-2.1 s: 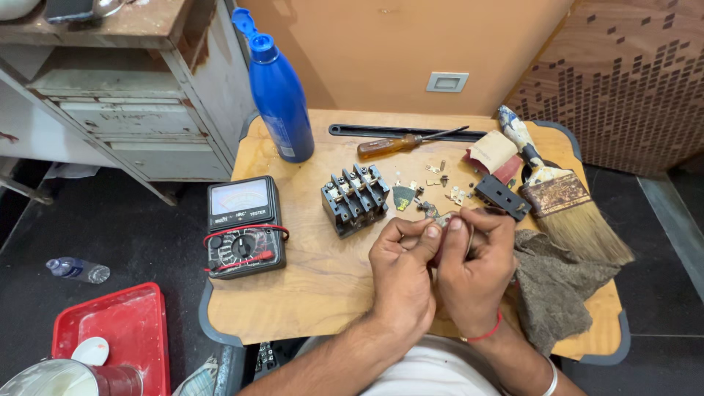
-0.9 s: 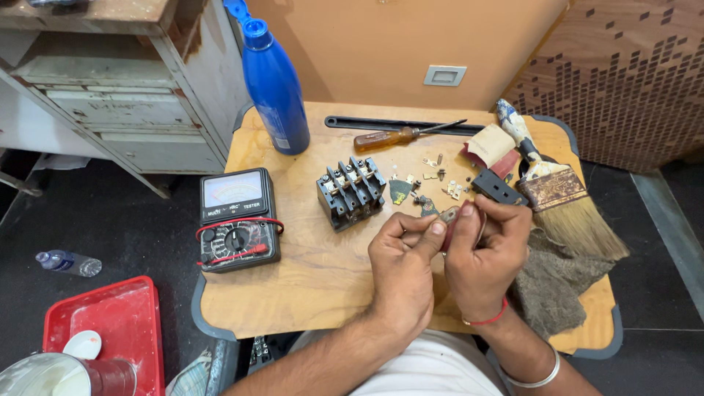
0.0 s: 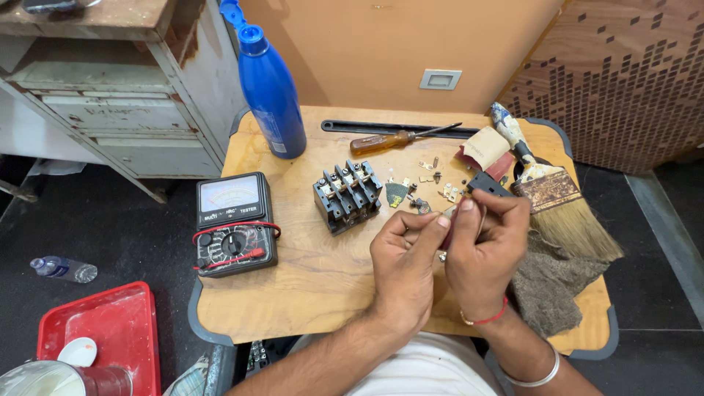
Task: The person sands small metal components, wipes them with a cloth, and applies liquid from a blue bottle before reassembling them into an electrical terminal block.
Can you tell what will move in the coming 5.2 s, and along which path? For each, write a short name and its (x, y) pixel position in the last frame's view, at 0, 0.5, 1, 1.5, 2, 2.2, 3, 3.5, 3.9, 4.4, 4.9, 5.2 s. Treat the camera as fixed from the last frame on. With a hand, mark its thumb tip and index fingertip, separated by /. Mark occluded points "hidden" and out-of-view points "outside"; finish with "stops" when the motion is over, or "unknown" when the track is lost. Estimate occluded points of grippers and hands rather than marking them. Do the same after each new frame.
folded dark red sandpaper piece: (449, 235) (479, 216) (446, 246) (453, 241) (474, 232) (496, 196) (453, 232) (455, 230) (445, 245) (444, 235) (456, 225) (462, 231)
right hand: (464, 212)/(477, 207) (462, 204)/(478, 199) (466, 203)/(479, 197) (472, 200)/(487, 195) (464, 209)/(478, 204) (512, 165)/(520, 162) (463, 204)/(470, 203) (466, 201)/(475, 201) (461, 203)/(473, 202) (463, 197)/(474, 195) (476, 193)/(490, 194) (487, 197)/(501, 196)

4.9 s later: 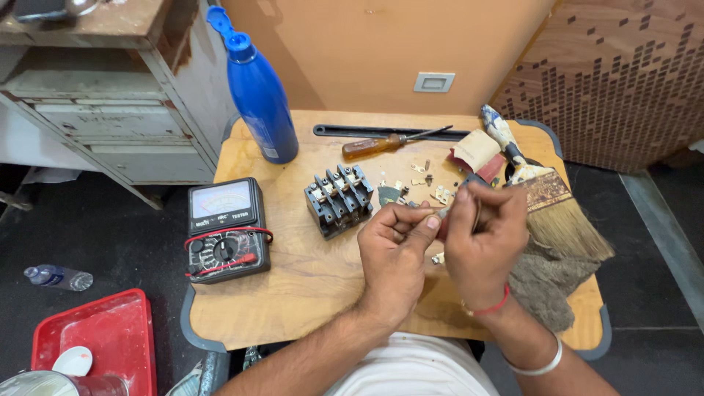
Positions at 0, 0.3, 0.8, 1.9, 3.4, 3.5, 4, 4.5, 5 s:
folded dark red sandpaper piece: (444, 228) (450, 233) (451, 236) (437, 263) (442, 248) (450, 236) (443, 241) (440, 246) (441, 249)
right hand: (463, 196)/(476, 196) (474, 200)/(487, 198) (465, 201)/(475, 200) (449, 227)/(461, 222) (444, 214)/(432, 205) (456, 210)/(445, 198) (457, 205)/(461, 200) stops

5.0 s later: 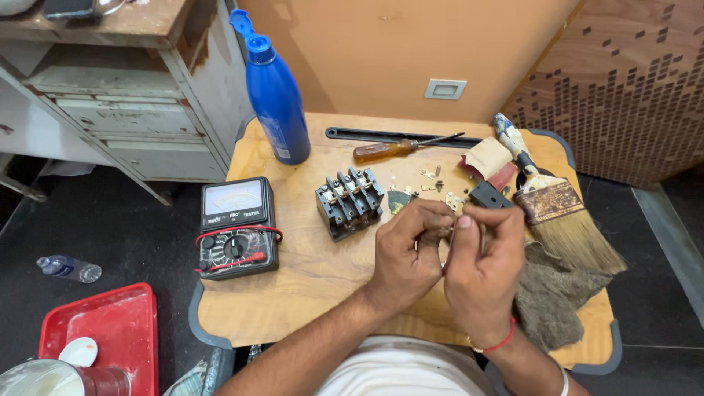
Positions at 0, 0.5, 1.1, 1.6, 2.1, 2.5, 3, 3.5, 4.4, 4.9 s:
folded dark red sandpaper piece: (449, 251) (447, 253) (485, 218) (463, 246) (458, 240) (454, 252) (451, 246) (455, 250) (451, 244) (484, 187)
left hand: (439, 220)/(442, 221) (441, 221)/(441, 223) (439, 225)/(440, 228) (450, 236)/(452, 223) (434, 229)/(443, 220) (446, 241)/(446, 220) (438, 220)/(442, 223) (440, 218)/(446, 225) (439, 219)/(445, 224) (431, 224)/(438, 227)
right hand: (465, 211)/(472, 205) (468, 209)/(475, 202) (497, 186)/(505, 183) (480, 219)/(480, 207) (462, 228)/(457, 212) (463, 225)/(457, 219) (464, 213)/(468, 205) (471, 208)/(478, 202) (473, 200)/(483, 192) (482, 152)/(487, 146)

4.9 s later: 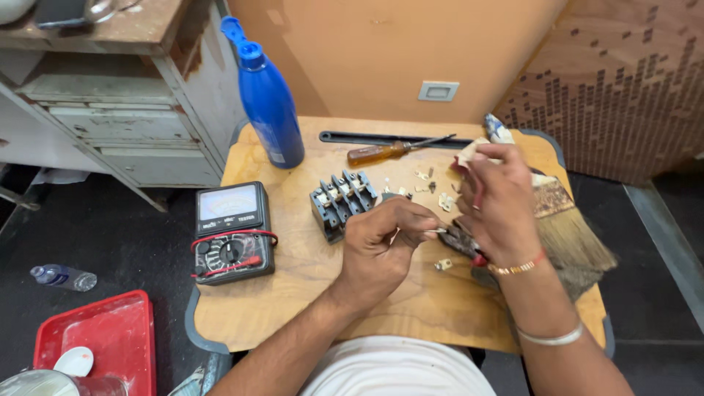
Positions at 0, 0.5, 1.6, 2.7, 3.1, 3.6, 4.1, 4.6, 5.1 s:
small flat metal contact: (438, 230) (445, 238) (445, 238) (441, 247) (439, 245) (440, 232) (435, 222) (438, 231) (438, 233)
folded dark red sandpaper piece: (476, 189) (462, 270) (457, 237) (455, 255) (450, 239) (453, 207) (457, 229) (462, 251) (466, 273)
left hand: (425, 225)/(431, 228) (434, 236)/(439, 229) (441, 246)/(444, 240) (423, 248)/(437, 243) (429, 239)/(436, 241) (436, 236)/(435, 237) (433, 230)/(432, 233) (432, 236)/(433, 239) (424, 235)/(427, 229)
right hand: (474, 156)/(478, 150) (458, 239)/(450, 228) (468, 219)/(491, 209) (463, 224)/(488, 213) (464, 213)/(487, 210) (462, 201)/(484, 211) (457, 211)/(478, 216) (461, 211)/(483, 215) (455, 232)/(447, 228)

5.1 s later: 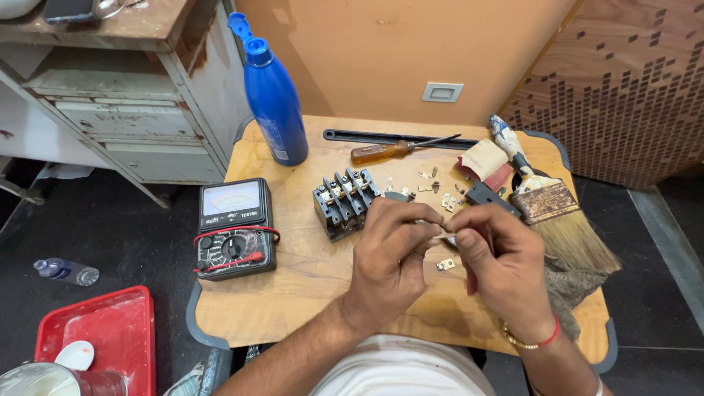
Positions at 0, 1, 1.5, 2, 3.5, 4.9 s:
folded dark red sandpaper piece: (472, 275) (450, 229) (456, 213) (451, 221) (471, 261) (470, 251)
left hand: (431, 236)/(434, 230) (438, 239)/(444, 236) (440, 237)/(446, 238) (439, 235)/(445, 236) (432, 236)/(438, 230) (440, 239)/(451, 238)
right hand: (461, 234)/(454, 229) (466, 203)/(482, 201) (467, 204)/(486, 206) (464, 207)/(483, 208) (462, 224)/(458, 217) (465, 216)/(478, 200)

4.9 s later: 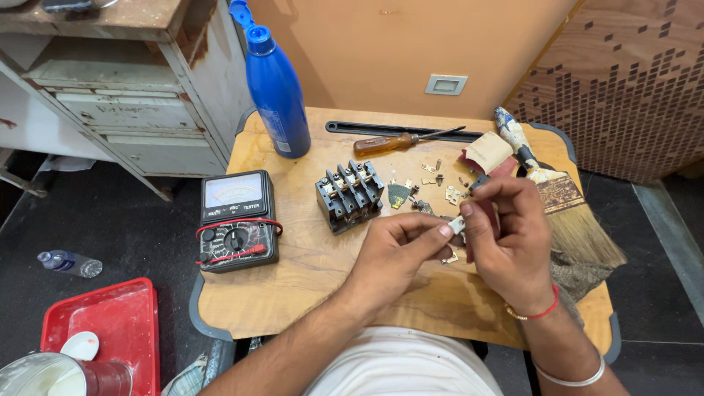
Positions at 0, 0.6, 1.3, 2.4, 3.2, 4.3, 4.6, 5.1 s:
small flat metal contact: (456, 224) (451, 217) (461, 226) (446, 214) (444, 217) (433, 216) (441, 218) hidden
folded dark red sandpaper piece: (473, 244) (440, 254) (479, 225) (436, 250) hidden (438, 192) stops
grey-brown cloth rag: (575, 284) (575, 284) (575, 284) (575, 284) (575, 284) (575, 284) (552, 310) (490, 234)
left hand: (443, 232)/(453, 231) (443, 226)/(450, 224) (447, 220)/(455, 213) (444, 218)/(451, 213) (437, 212)/(443, 206) (421, 206)/(431, 205) (430, 213)/(439, 213) (474, 231)/(492, 237)
right hand: (468, 209)/(482, 193) (461, 203)/(482, 204) (504, 192)/(521, 199) (458, 203)/(480, 206) (465, 196)/(486, 201) (487, 163)/(507, 140) (540, 283)/(540, 254) (489, 215)/(495, 214)

